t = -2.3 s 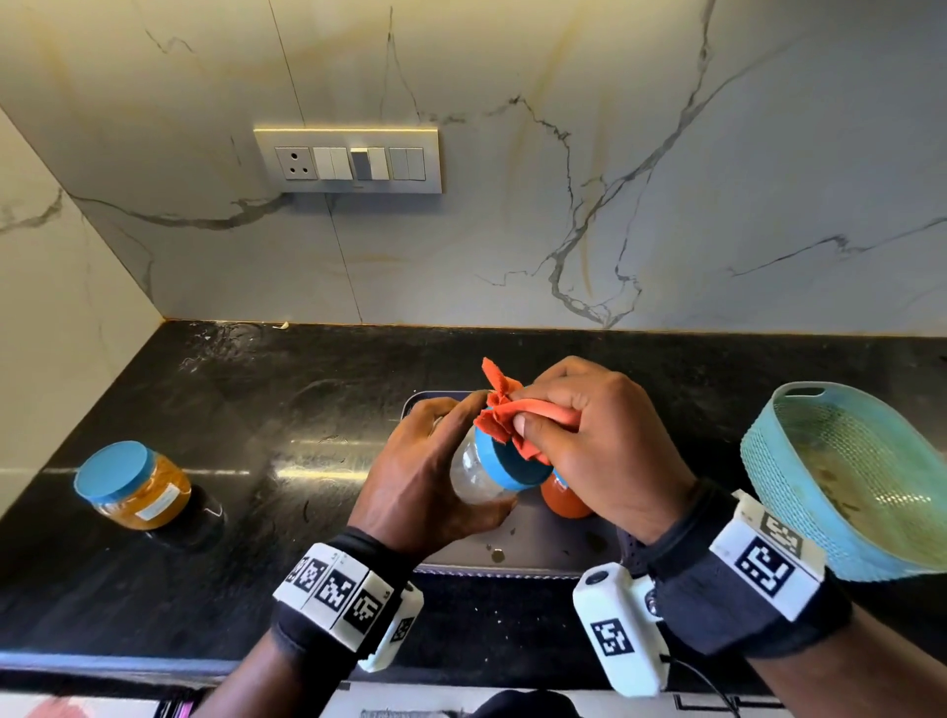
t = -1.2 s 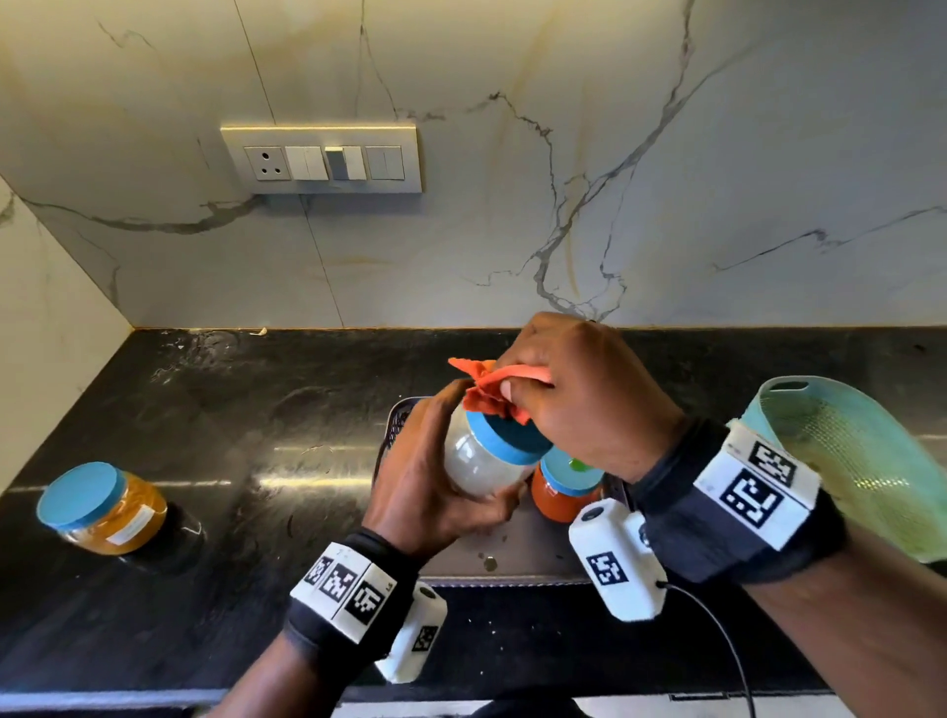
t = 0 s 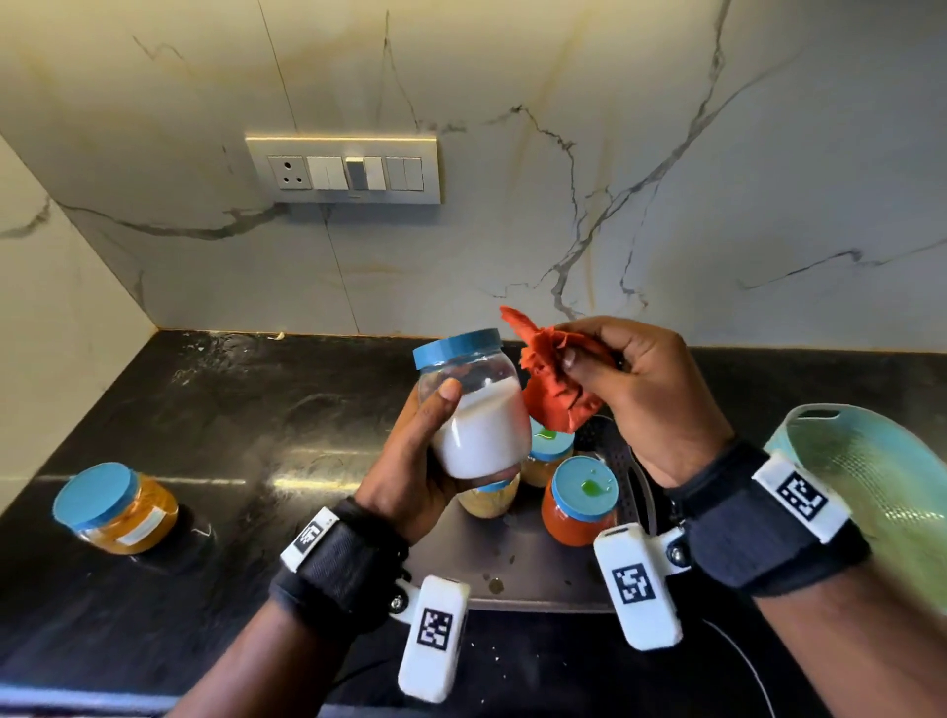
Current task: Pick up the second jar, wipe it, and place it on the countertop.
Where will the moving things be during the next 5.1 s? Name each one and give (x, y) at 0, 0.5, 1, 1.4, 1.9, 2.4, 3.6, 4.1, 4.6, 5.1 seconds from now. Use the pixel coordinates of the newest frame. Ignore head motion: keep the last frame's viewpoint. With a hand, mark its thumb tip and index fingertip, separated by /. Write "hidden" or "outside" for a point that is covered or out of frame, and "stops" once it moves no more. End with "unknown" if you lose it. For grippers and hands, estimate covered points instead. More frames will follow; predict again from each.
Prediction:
salt jar with blue lid: (473, 407) (484, 427) (509, 405) (498, 417) (493, 428) (493, 435) (472, 416) (465, 417) (477, 430) (472, 412)
orange cloth: (556, 373) (549, 388) (579, 380) (569, 368) (496, 350) (462, 359) (487, 403) (500, 396) (483, 386) (475, 393)
left hand: (464, 378)/(491, 369) (493, 420)/(504, 390) (498, 416)/(500, 387) (476, 388)/(510, 387) (490, 399)/(509, 378) (468, 406)/(515, 400) (444, 396)/(490, 389) (431, 399)/(487, 392) (460, 397)/(489, 378) (459, 393)/(494, 388)
right hand: (561, 355)/(544, 338) (535, 402)/(532, 365) (570, 383)/(562, 360) (567, 384)/(564, 357) (521, 346)/(514, 317) (494, 340)/(473, 324) (526, 416)/(501, 390) (525, 409)/(504, 387) (521, 388)/(485, 373) (521, 392)/(478, 392)

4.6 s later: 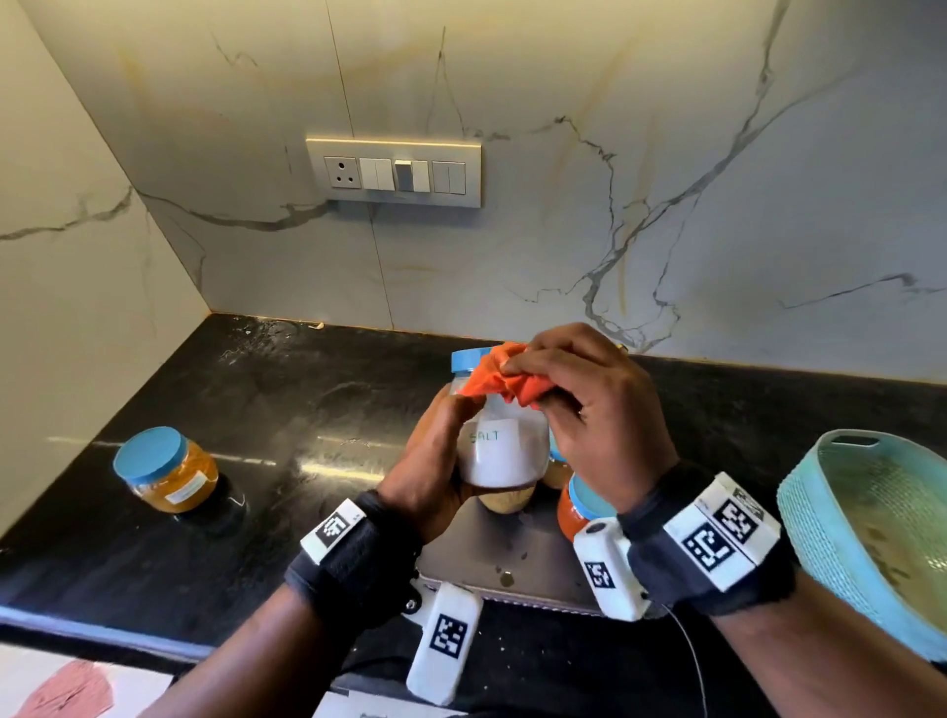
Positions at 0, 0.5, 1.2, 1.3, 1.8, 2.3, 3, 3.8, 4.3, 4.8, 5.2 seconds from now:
salt jar with blue lid: (499, 419) (495, 402) (466, 373) (465, 368) (461, 376) (464, 386) (486, 411) (473, 390) (490, 414) (487, 398) (499, 391)
orange cloth: (507, 376) (499, 382) (520, 404) (520, 420) (551, 362) (478, 448) (519, 360) (512, 448) (510, 399) (514, 410) (553, 362)
left hand: (485, 386)/(514, 372) (485, 382)/(518, 381) (445, 359)/(495, 364) (452, 351)/(488, 356) (443, 358)/(466, 350) (460, 364)/(488, 361) (472, 379)/(510, 357) (425, 361)/(498, 363) (483, 383)/(491, 369) (473, 366)/(499, 360) (480, 355)/(515, 354)
right hand: (543, 381)/(510, 364) (543, 385)/(502, 381) (529, 417)/(523, 389) (514, 419)/(521, 397) (554, 356)/(563, 334) (520, 434)/(485, 435) (546, 361)/(528, 353) (540, 436)/(516, 433) (552, 401)/(519, 397) (553, 415)/(524, 405) (571, 371)/(553, 355)

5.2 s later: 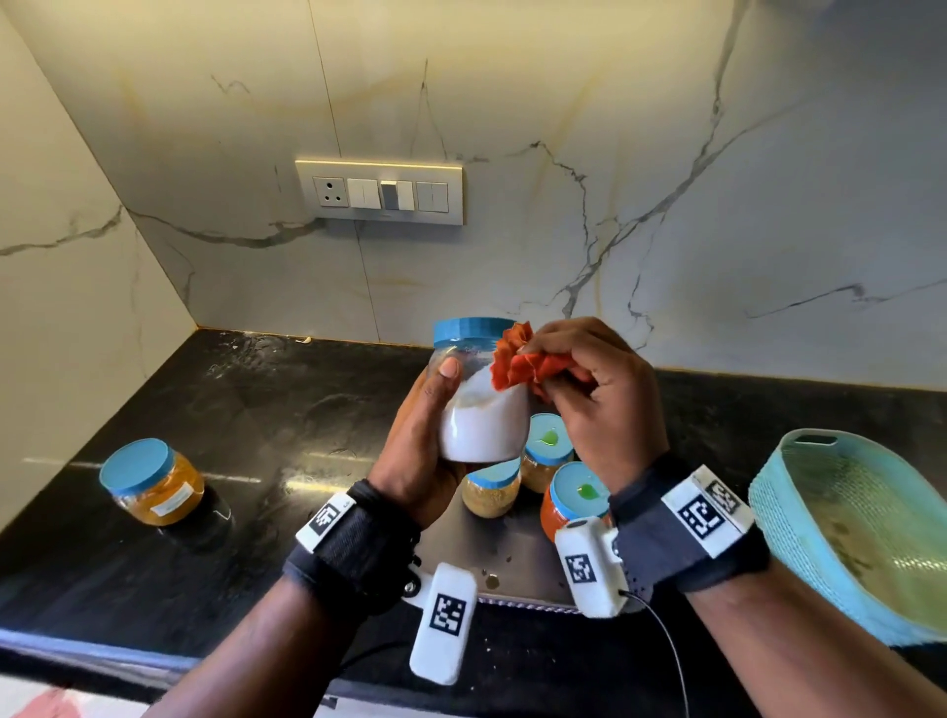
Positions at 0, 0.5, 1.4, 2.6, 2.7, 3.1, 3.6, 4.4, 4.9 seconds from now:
salt jar with blue lid: (479, 391) (482, 393) (477, 392) (463, 383) (463, 379) (473, 392) (469, 395) (476, 397) (478, 394)
orange cloth: (528, 363) (524, 414) (520, 405) (522, 387) (522, 390) (502, 401) (495, 433) (530, 395) (537, 384)
left hand: (460, 356)/(494, 358) (483, 367)/(502, 363) (476, 362)/(488, 358) (458, 350)/(488, 344) (457, 346)/(491, 341) (469, 362)/(482, 352) (458, 356)/(472, 366) (462, 354)/(475, 357) (468, 356)/(493, 356)
right hand: (545, 371)/(528, 356) (524, 419)/(522, 408) (538, 408)/(517, 390) (525, 409)/(520, 375) (523, 414)/(522, 383) (512, 430)/(498, 398) (511, 455)/(499, 432) (531, 405)/(530, 369) (535, 393)/(531, 357)

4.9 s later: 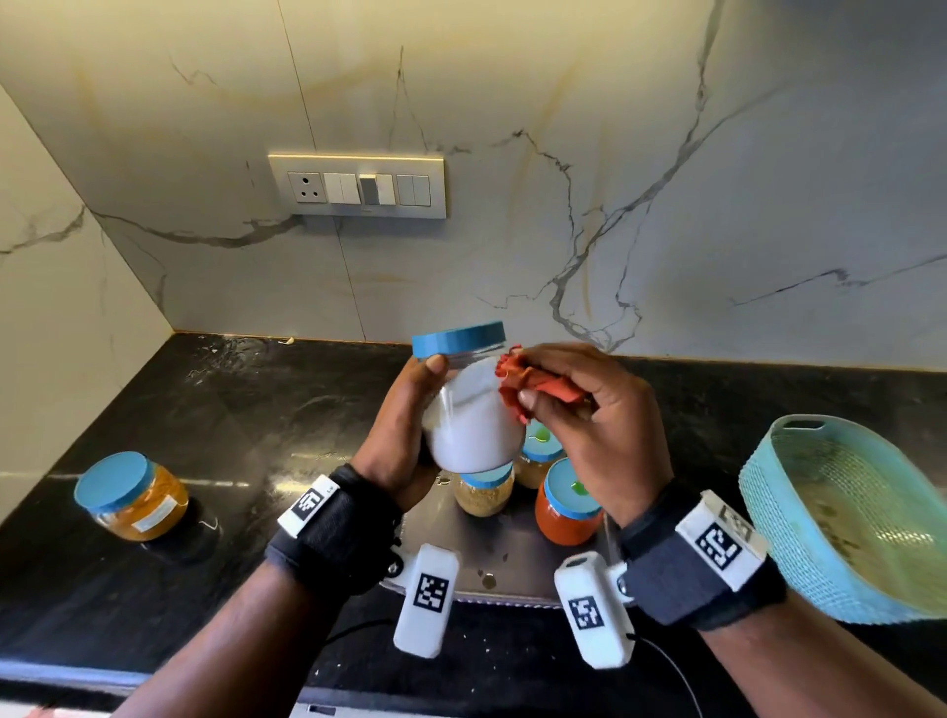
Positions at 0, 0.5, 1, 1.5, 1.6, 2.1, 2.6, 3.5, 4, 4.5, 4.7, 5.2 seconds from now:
salt jar with blue lid: (469, 397) (465, 392) (457, 394) (458, 378) (466, 372) (477, 386) (475, 388) (458, 402) (413, 432) (239, 471) (211, 464) (199, 461)
orange cloth: (530, 385) (489, 432) (487, 439) (505, 422) (496, 421) (521, 378) (527, 384) (489, 452) (470, 424) (384, 503) stops
left hand: (457, 359)/(483, 355) (469, 359)/(476, 357) (459, 359)/(481, 353) (435, 347)/(481, 341) (436, 334)/(480, 338) (477, 359)/(487, 346) (462, 364)/(493, 353) (456, 360)/(472, 352) (425, 392)/(425, 363) (266, 473)/(234, 421) (222, 472)/(203, 419) (197, 470)/(194, 421)
right hand: (527, 394)/(523, 358) (510, 429)/(490, 408) (515, 429)/(489, 409) (526, 426)/(509, 399) (523, 420)/(502, 395) (532, 388)/(520, 353) (534, 391)/(528, 355) (523, 439)/(486, 427) (468, 432)/(463, 403) (385, 514)/(371, 488) stops

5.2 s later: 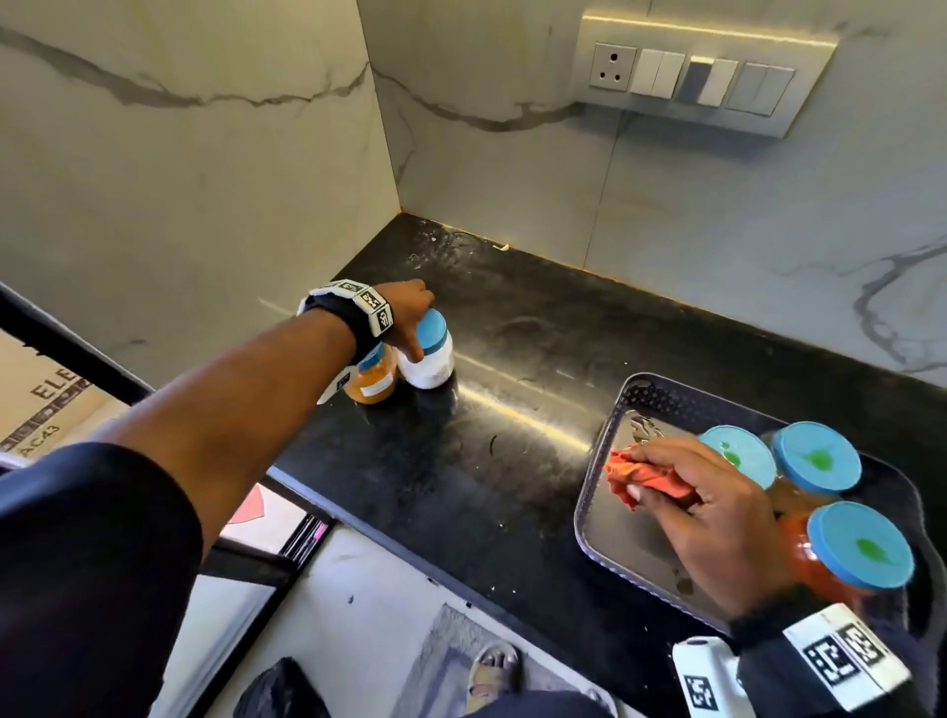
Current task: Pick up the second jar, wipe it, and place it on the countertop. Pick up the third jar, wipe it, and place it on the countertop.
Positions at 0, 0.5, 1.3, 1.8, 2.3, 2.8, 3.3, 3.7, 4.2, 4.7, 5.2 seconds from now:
orange cloth: (641, 478) (657, 466) outside outside outside outside outside outside (898, 529) (887, 529) (919, 466)
red spice jar with blue lid: (843, 552) (843, 552) (843, 552) (877, 572) (872, 564) (905, 580) outside (902, 517) (827, 478) (777, 462) (777, 487)
left hand: (424, 359)/(425, 310) (506, 306)/(486, 272) (769, 524)/(768, 495) (828, 615)/(829, 520) (885, 623)/(816, 493) (911, 625)/(852, 510) (946, 581)/(868, 478) (857, 586)/(845, 464) (880, 532)/(776, 406) (801, 514)/(733, 397) (744, 537)/(797, 406)
right hand: (633, 495)/(629, 455) (649, 479)/(648, 444) outside outside outside outside outside (943, 555)/(943, 524) (879, 525)/(904, 497) (864, 517)/(883, 491) (904, 481)/(916, 426)

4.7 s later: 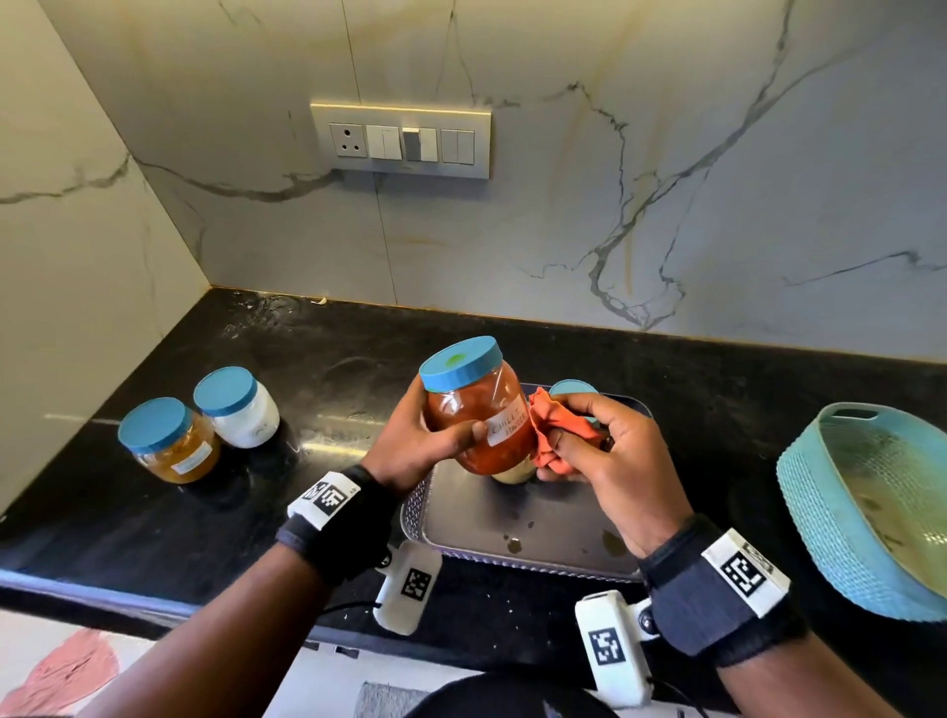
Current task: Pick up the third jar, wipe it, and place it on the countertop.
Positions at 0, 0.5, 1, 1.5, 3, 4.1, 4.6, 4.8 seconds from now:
orange cloth: (559, 431) (533, 376) (513, 415) (542, 430) (584, 448) (574, 420) (584, 414) (590, 418)
red spice jar with blue lid: (478, 406) (484, 424) (500, 429) (506, 408) (547, 421) (559, 440) (565, 446) (567, 446)
left hand: (497, 437)/(467, 371) (495, 475)/(488, 362) (518, 479)/(505, 374) (523, 464)/(503, 357) (553, 474)/(540, 372) (561, 497)/(565, 379) (561, 506)/(573, 390) (566, 502)/(566, 390)
right hand: (550, 428)/(546, 404) (534, 390)/(519, 350) (522, 432)/(510, 396) (559, 433)/(540, 411) (604, 451)/(584, 438) (571, 428)/(574, 408) (573, 419)/(585, 408) (581, 423)/(586, 409)

